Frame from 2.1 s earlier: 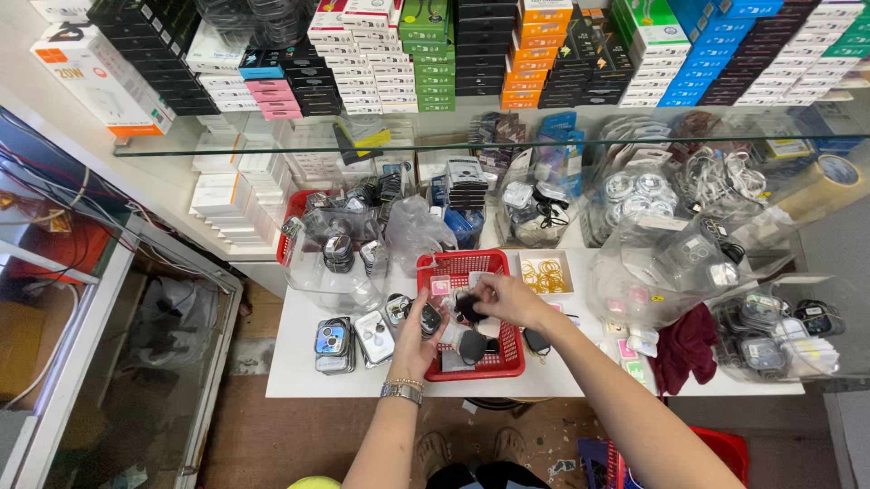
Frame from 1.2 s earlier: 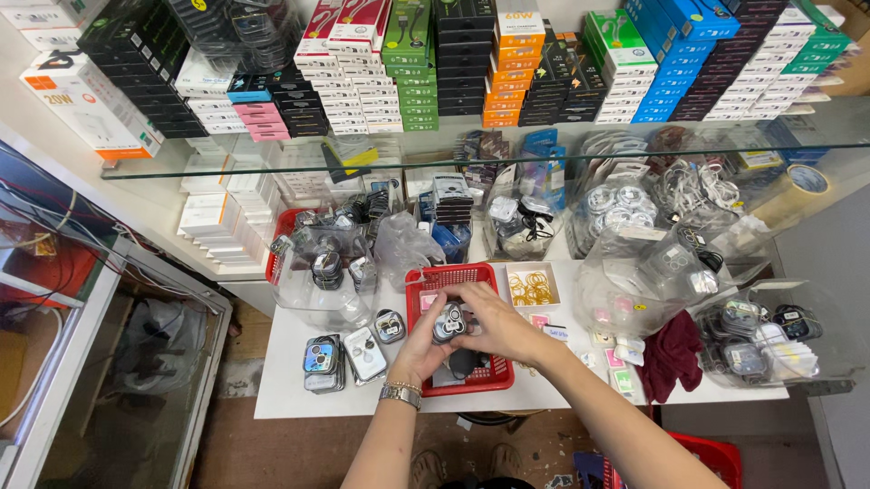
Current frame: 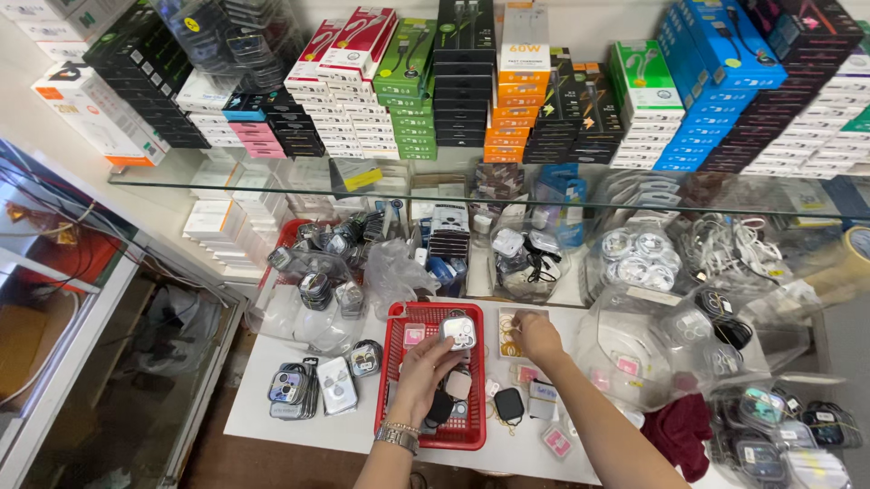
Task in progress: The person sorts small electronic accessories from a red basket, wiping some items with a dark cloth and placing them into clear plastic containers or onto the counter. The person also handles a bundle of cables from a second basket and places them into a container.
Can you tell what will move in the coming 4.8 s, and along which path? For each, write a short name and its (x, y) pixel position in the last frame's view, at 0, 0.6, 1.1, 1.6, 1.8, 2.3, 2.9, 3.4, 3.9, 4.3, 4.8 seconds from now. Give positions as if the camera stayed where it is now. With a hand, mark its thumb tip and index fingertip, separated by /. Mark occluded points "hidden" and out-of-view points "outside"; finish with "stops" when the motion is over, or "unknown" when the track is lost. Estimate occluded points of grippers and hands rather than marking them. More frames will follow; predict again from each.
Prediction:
stack of silver lens protector cases: (458, 330) (465, 316) (460, 321) (469, 337) (477, 338) (458, 346) (399, 348) (351, 364) (366, 357) stops
left hand: (448, 342)/(452, 336) (452, 324)/(460, 314) (447, 326)/(454, 318) (457, 338)/(463, 336) (460, 338)/(473, 335) (449, 342)/(457, 329) (394, 351)/(397, 342) (343, 389)/(352, 382) (369, 371)/(388, 374) (397, 358)/(410, 357) (411, 363)/(423, 364)
right hand: (513, 334)/(517, 325) (513, 334)/(519, 331) (515, 344)/(522, 335) (510, 321)/(514, 312) (491, 326)/(485, 306) (496, 306)/(479, 312) (447, 340)/(442, 342) (357, 361)/(369, 341) (429, 330)/(436, 329) (444, 409)/(448, 375) (459, 410)/(441, 380)

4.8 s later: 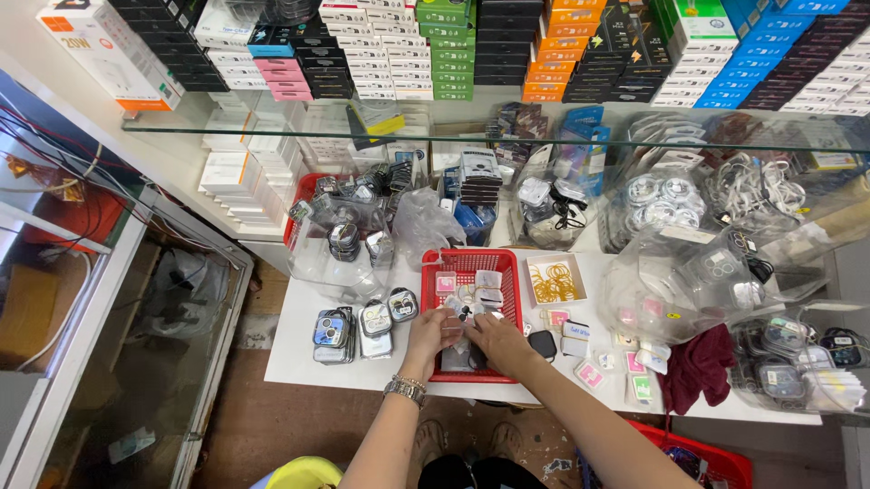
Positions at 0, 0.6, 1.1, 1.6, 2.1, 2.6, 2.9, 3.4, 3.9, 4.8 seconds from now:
stack of dark lens protector cases: hidden (427, 325) (432, 313) (472, 282) (483, 284) (466, 292) (457, 292) (440, 305) (445, 308) (451, 300)
pale pink square case: (496, 328) (496, 328) (496, 328) (496, 328) (496, 328) (496, 328) (496, 328) (494, 313) (492, 298) (491, 357)
left hand: (442, 313)/(454, 314) (419, 297)/(435, 293) (414, 288)/(438, 290) (459, 287)/(467, 282) (468, 290)/(474, 284) (447, 275)/(463, 267) (440, 277)/(465, 267) (427, 291)/(445, 278) (466, 311)/(465, 307) (453, 281)/(461, 278)
right hand: (490, 356)/(472, 329) (469, 293)/(470, 293) (449, 332)/(450, 316) (497, 289)/(497, 276) (507, 262)/(507, 269) (467, 304)/(471, 297) (530, 261)/(524, 287) (495, 335)/(494, 314) (488, 312)/(483, 299) (465, 299)/(462, 289)

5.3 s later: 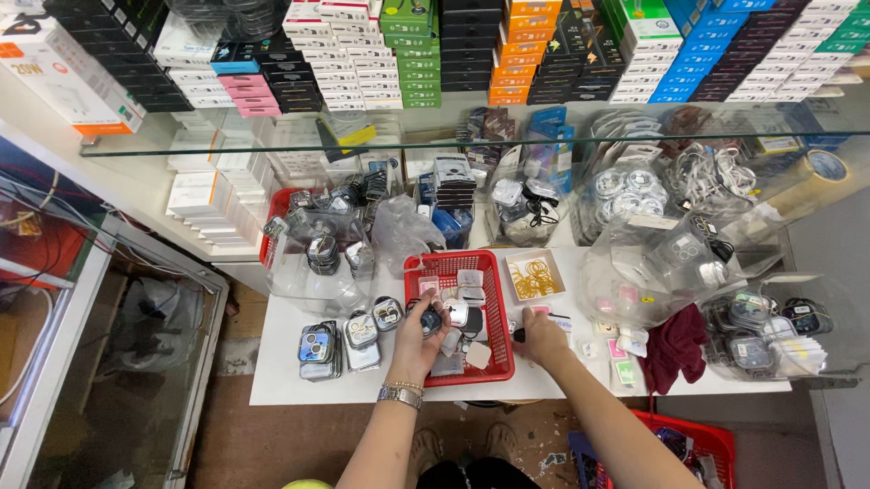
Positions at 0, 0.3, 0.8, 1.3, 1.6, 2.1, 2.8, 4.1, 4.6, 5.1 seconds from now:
stack of dark lens protector cases: (428, 318) (415, 316) (396, 326) (428, 326) (423, 327) (433, 325) (449, 316) (556, 313) (550, 333) (550, 328)
left hand: (426, 297)/(433, 292) (412, 293)/(418, 292) (391, 302)/(397, 303) (431, 305)/(435, 306) (423, 304)/(430, 304) (438, 304)/(444, 299) (424, 287)/(463, 295) (544, 305)/(537, 300) (520, 340)/(525, 326) (524, 339)/(525, 322)
right hand: (513, 346)/(530, 318) (512, 323)/(525, 303) (471, 334)/(475, 305) (490, 307)/(484, 298) (488, 331)/(482, 319) (479, 292)/(473, 272) (473, 312)/(461, 284) (553, 333)/(557, 301) (555, 349)/(556, 314) (563, 344)/(555, 304)

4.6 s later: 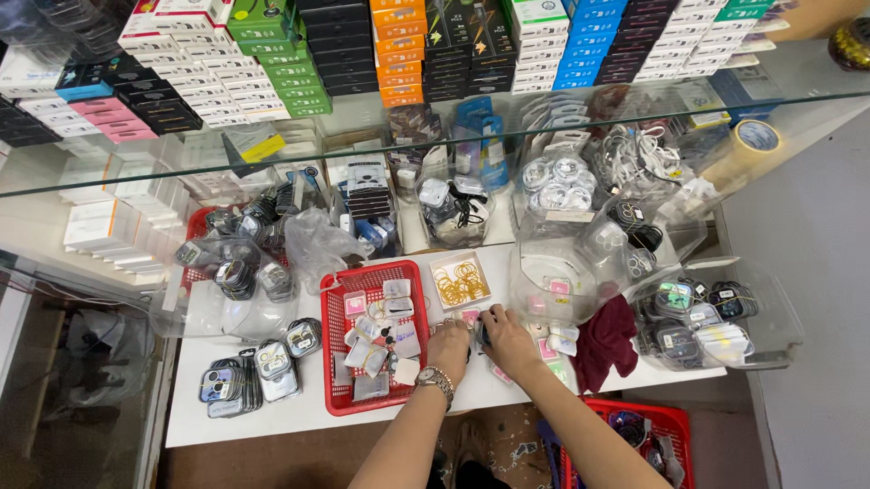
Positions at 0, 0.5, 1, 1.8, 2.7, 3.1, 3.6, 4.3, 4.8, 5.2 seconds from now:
stack of dark lens protector cases: (483, 334) (480, 330) (484, 330) (499, 326) stops
black square lens protector case: hidden hidden hidden (313, 340) (331, 331) (357, 328) (478, 314) (590, 335) (592, 329) (599, 325)
left hand: (453, 345)/(457, 330) (457, 343)/(457, 325) (464, 334)/(468, 325) (308, 336)/(315, 326) (308, 300)/(346, 316) (330, 300)/(376, 312) (481, 322)/(497, 302) (585, 338)/(586, 335) (596, 334)/(603, 331) (597, 333)/(601, 334)
right hand: (486, 352)/(483, 315) (490, 347)/(479, 306) (480, 336)/(476, 304) (375, 330)/(375, 306) (412, 327)/(410, 324) (460, 321)/(466, 323) (526, 301)/(526, 320) (598, 327)/(605, 323) (610, 320)/(603, 312) (612, 308)/(606, 307)

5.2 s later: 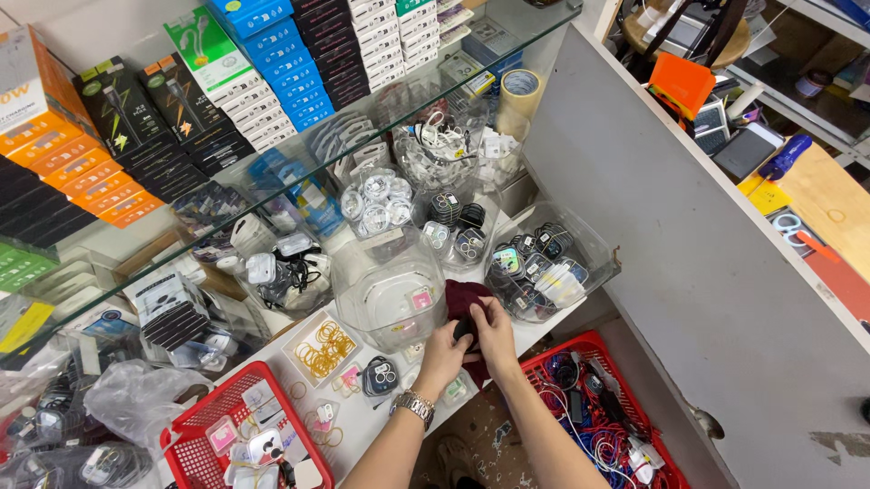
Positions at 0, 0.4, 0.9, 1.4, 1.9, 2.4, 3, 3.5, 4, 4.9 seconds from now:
black square lens protector case: (465, 330) (466, 326) (458, 338) (359, 389) (201, 473) outside outside outside outside outside
left hand: (470, 336)/(475, 333) (470, 336)/(475, 331) (459, 344)/(467, 332) (370, 400)/(373, 377) (193, 469)/(200, 454) outside outside outside (188, 488)/(209, 465) outside
right hand: (471, 306)/(467, 307) (481, 296)/(478, 297) (477, 299)/(480, 290) (354, 376)/(366, 372) (254, 434)/(255, 412) (279, 443)/(271, 423) (292, 446)/(281, 434) (292, 446)/(288, 439) outside (297, 441)/(281, 421)

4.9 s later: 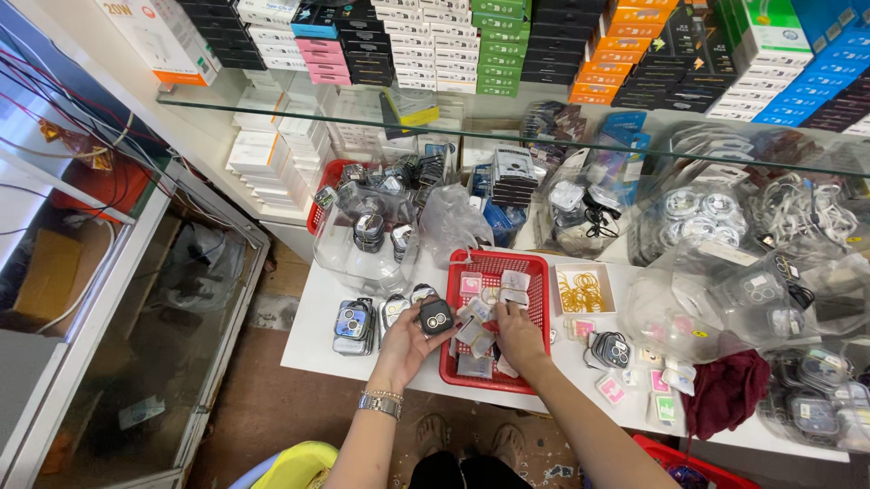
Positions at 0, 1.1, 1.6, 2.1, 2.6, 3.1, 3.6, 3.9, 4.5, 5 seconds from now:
black square lens protector case: (435, 318) (451, 301) (425, 303) (416, 297) (408, 295) (409, 293) (410, 290) (417, 285) (449, 290) (483, 303)
small clear pinkish case: hidden (479, 288) (455, 300) (447, 295) (436, 293) (437, 290) (439, 288) (444, 285) (477, 290) (500, 298)
bundle of small white cases: (514, 288) (514, 288) (514, 288) (515, 294) (515, 287) (515, 287) (509, 283) (522, 251) hidden hidden
left hand: (417, 306)/(436, 300) (456, 297)/(456, 286) (442, 309)/(431, 290) (434, 302)/(423, 287) (424, 300)/(414, 287) (424, 298)/(415, 286) (427, 295)/(418, 282) (433, 291)/(425, 281) (466, 297)/(458, 283) (460, 281)/(491, 284)
right hand: (500, 334)/(501, 311) (489, 286)/(484, 275) (515, 354)/(502, 327) (530, 298)/(518, 279) (485, 348)/(483, 317) (482, 328)/(490, 306) (506, 300)/(507, 267) (523, 261)/(532, 237) (480, 292)/(474, 282) (518, 292)/(503, 281)

